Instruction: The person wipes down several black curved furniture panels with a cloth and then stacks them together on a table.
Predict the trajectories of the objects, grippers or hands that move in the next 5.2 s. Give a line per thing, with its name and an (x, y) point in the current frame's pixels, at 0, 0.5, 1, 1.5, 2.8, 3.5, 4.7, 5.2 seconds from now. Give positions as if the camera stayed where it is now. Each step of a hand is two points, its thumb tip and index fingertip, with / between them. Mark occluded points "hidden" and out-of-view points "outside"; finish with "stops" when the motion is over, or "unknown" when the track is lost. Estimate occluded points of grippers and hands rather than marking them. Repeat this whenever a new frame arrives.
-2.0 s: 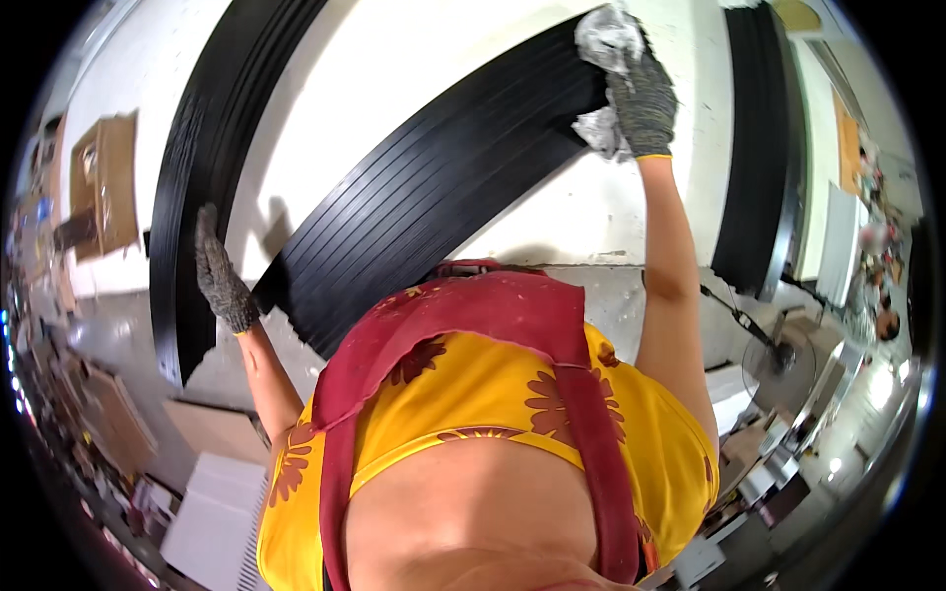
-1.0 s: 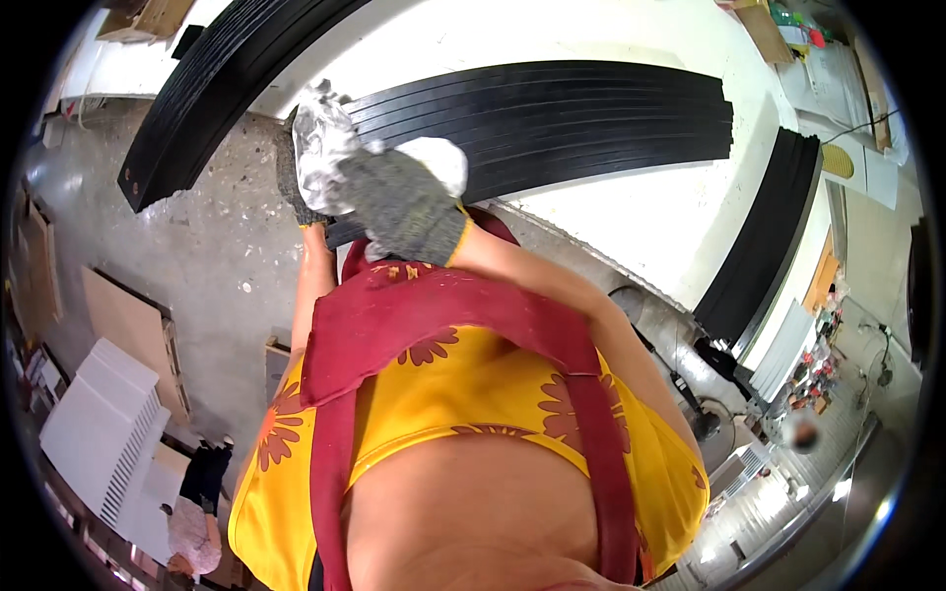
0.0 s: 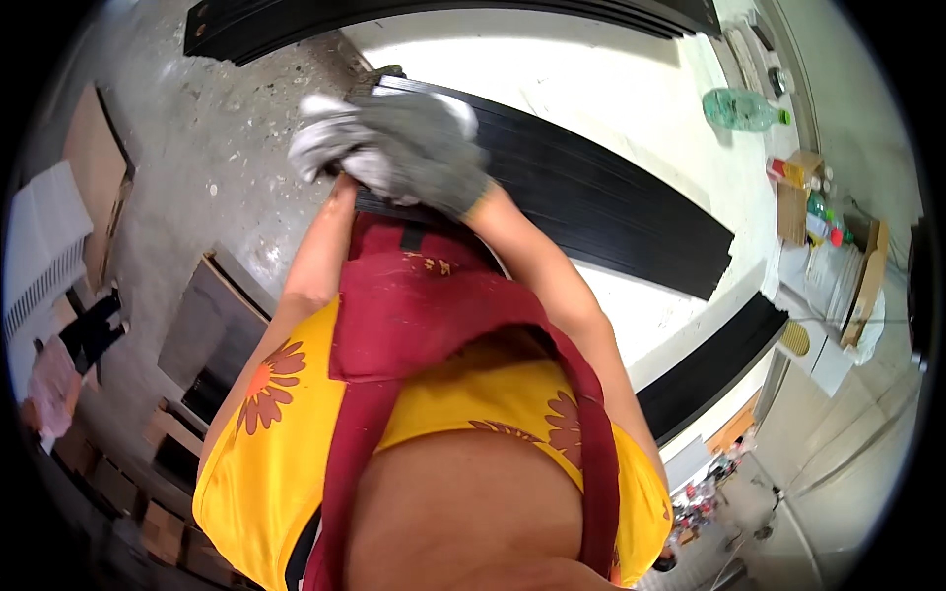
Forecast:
white stained cloth: (347, 143) (540, 151) (498, 139) (423, 145) (338, 81) (364, 166) (292, 182) (602, 193)
bundle of black furniture panels: (576, 165) (506, 143) (526, 151) (558, 159) (582, 167) (544, 150) (544, 138) (513, 149)
bundle of black furniture panels: (562, 225) (492, 206) (490, 206) (523, 225) (542, 221) (532, 228) (526, 215) (508, 214)
left hand: (387, 105)/(387, 79) (397, 107)/(398, 75) (393, 102)/(396, 73) (398, 104)/(407, 76) (379, 101)/(385, 76) (386, 110)/(389, 85) (373, 119)/(373, 109) (388, 106)/(393, 81)
right hand: (396, 150)/(387, 119) (540, 186)/(549, 155) (560, 188)/(572, 154) (454, 185)/(442, 167) (390, 97)/(386, 64) (411, 197)/(387, 172) (299, 168)/(273, 156) (601, 195)/(612, 162)

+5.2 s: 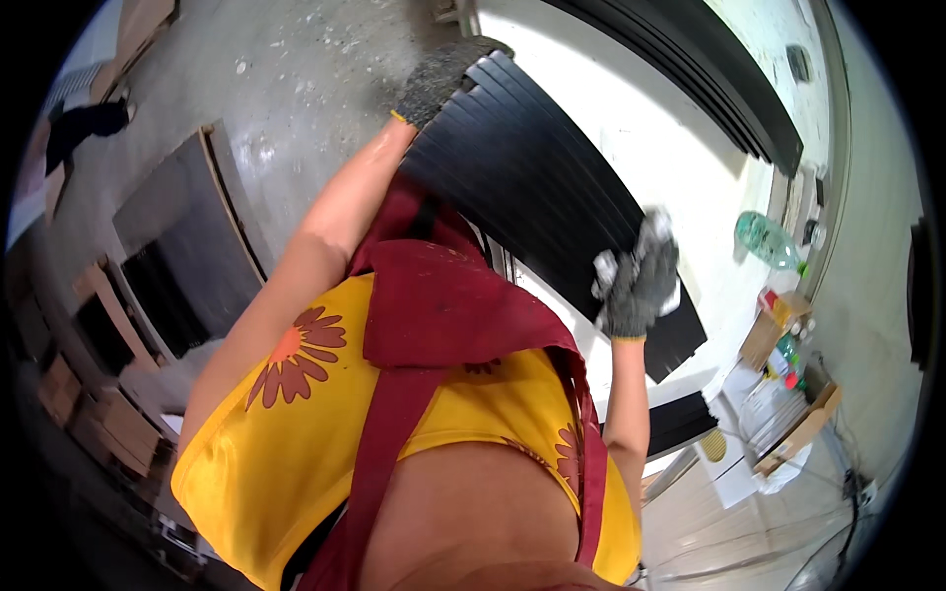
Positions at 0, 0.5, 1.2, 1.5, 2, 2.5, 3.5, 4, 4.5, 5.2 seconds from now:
white stained cloth: (639, 263) (502, 76) (693, 363) (652, 397) (587, 384) stops
bundle of black furniture panels: (569, 174) (625, 235) (616, 231) (614, 223) (718, 384) (713, 387) (674, 284) (665, 284) (660, 293) (647, 280)
bundle of black furniture panels: (532, 229) (589, 266) (565, 260) (560, 251) (690, 403) (669, 381) (612, 299) (586, 293) (560, 292) (544, 282)
left hand: (479, 71)/(498, 50) (418, 40)/(420, 22) (472, 48)/(483, 29) (473, 52)/(482, 19) (606, 454)/(652, 453) (680, 320)/(727, 313) (472, 29)/(493, 30) (443, 60)/(454, 47) (442, 102)/(450, 64) (431, 75)/(434, 54)
right hand: (622, 256)/(647, 233) (490, 126)/(513, 81) (698, 369)/(702, 374) (655, 421)/(656, 420) (613, 381)/(629, 384) (638, 345)/(656, 348) (687, 339)/(689, 332) (685, 336)/(686, 329) (681, 336)/(684, 328) (686, 330)/(682, 323)

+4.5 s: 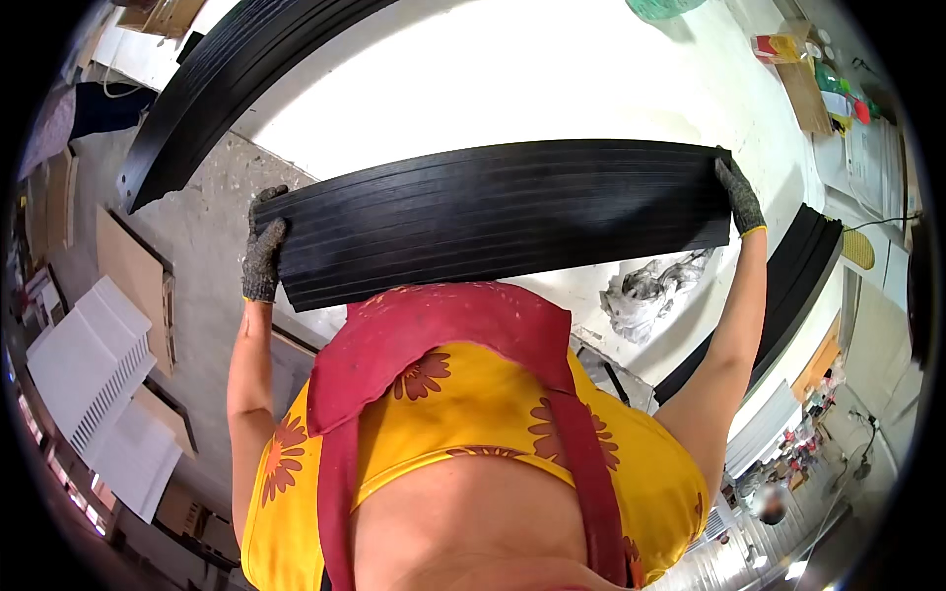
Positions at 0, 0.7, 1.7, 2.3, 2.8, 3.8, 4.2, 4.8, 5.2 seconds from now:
bundle of black furniture panels: (503, 177) (537, 164) (526, 154) (515, 137) (517, 139) (501, 83) (490, 81) (486, 88) (492, 83)
left hand: (284, 221)/(277, 189) (274, 208)/(273, 189) (269, 202)/(273, 192) (270, 174)/(286, 179) (269, 171)/(284, 174) (251, 160)/(266, 152) (256, 160)/(271, 153) (261, 160)/(272, 153) (265, 157)/(274, 149)
right hand: (715, 162)/(717, 150) (709, 152)/(709, 147) (700, 181)/(705, 116) (692, 161)/(719, 108) (700, 151)/(696, 144) (707, 79)/(702, 82) (707, 72)/(701, 81) (555, 31)/(567, 1) (727, 78)/(731, 78)

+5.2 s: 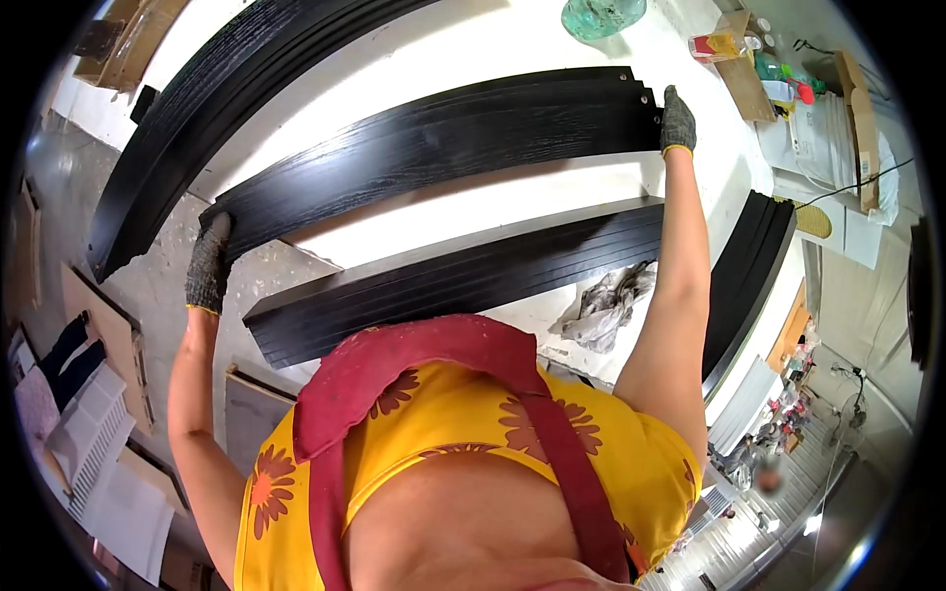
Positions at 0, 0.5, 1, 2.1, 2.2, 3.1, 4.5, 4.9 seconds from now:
bundle of black furniture panels: (436, 134) (427, 144) (433, 137) (432, 145) (422, 163) (425, 149) (419, 127) (411, 123)
left hand: (223, 217)/(230, 207) (219, 218)/(226, 207) (218, 219)/(225, 208) (228, 220)/(240, 214) (223, 241)/(237, 237) (214, 203)/(244, 215) (178, 211)/(218, 205) (205, 323)/(236, 291)
right hand: (664, 86)/(669, 84) (510, 144)/(508, 105) (534, 127)/(534, 92) (659, 94)/(649, 96) (654, 96)/(645, 98) (635, 66)/(637, 74) (665, 79)/(658, 66) (690, 214)/(677, 203)

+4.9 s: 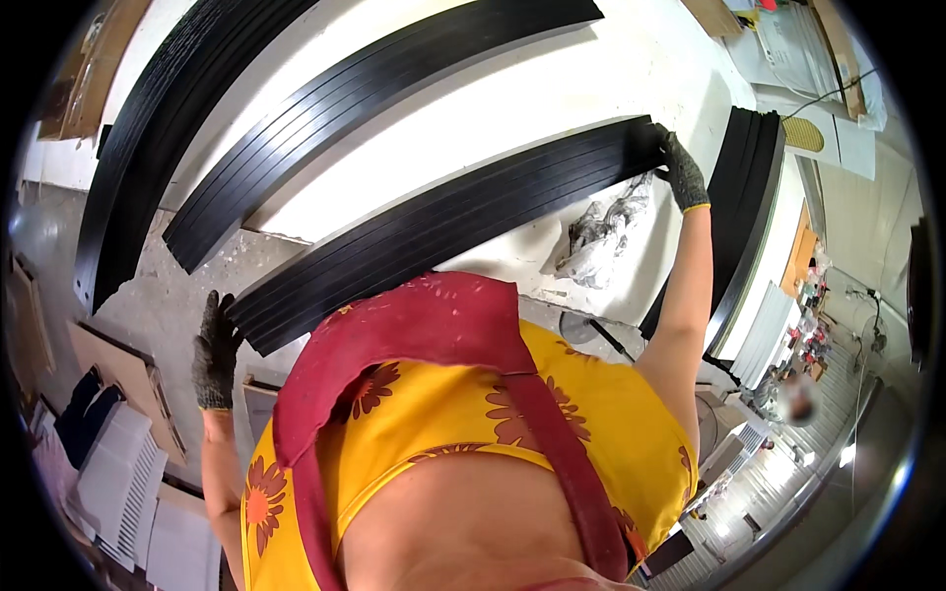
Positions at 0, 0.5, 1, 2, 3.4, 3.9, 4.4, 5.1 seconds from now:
bundle of black furniture panels: (451, 214) (436, 228) (424, 215) (416, 196) (434, 183) (427, 176) (440, 221) (436, 228)
left hand: (193, 330)/(220, 294) (294, 374)/(222, 315) (295, 339)/(224, 289) (276, 339)/(228, 285) (238, 325)/(243, 313) (237, 326)/(243, 311) (242, 350)/(245, 334) (210, 298)/(162, 269)
right hand: (669, 129)/(654, 122) (684, 147)/(663, 131) (643, 161)/(653, 118) (645, 125)/(629, 92) (640, 64)/(612, 72) (604, 38)/(593, 46) (616, 94)/(612, 101) (634, 206)/(644, 198)

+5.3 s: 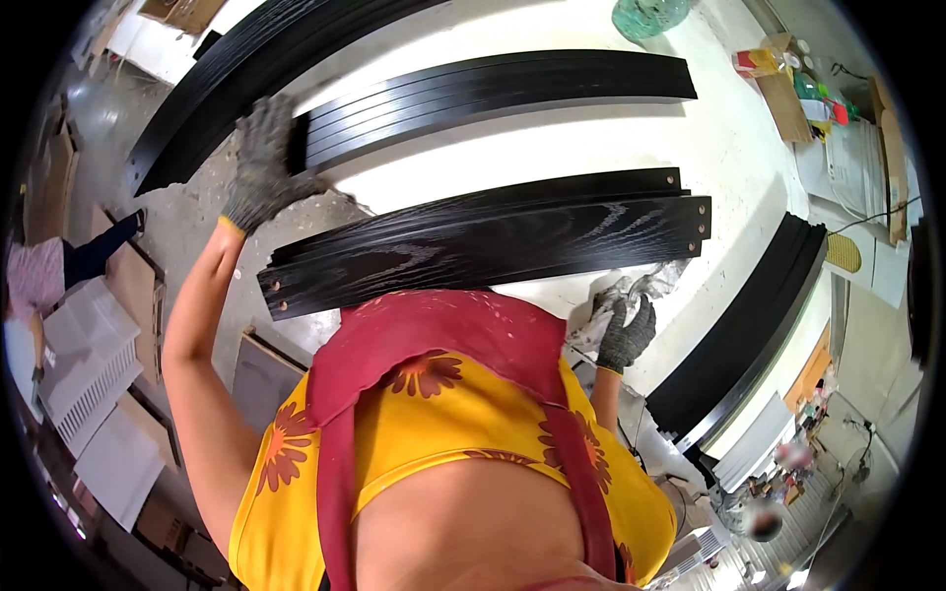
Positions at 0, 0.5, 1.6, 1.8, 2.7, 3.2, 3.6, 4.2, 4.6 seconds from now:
white stained cloth: (618, 303) (536, 70) (628, 55) (547, 53) (379, 80) (469, 55) (623, 57) (296, 106) (284, 123)
bundle of black furniture panels: (480, 89) (467, 94) (497, 96) (497, 99) (495, 85) (503, 99) (469, 107) (469, 94) (479, 97)
left hand: (317, 179)/(292, 100) (326, 166)/(321, 103) (320, 170)/(319, 106) (317, 177)/(314, 112) (318, 173)/(315, 112) (328, 168)/(324, 106) (290, 191)/(272, 133) (302, 189)/(260, 129) (326, 182)/(301, 140)
right hand: (624, 303)/(647, 298) (517, 144)/(531, 99) (612, 68)/(624, 56) (557, 76)/(562, 60) (418, 133)/(397, 98) (476, 94)/(482, 80) (620, 88)/(620, 78) (387, 123)/(374, 108) (343, 154)/(324, 130)

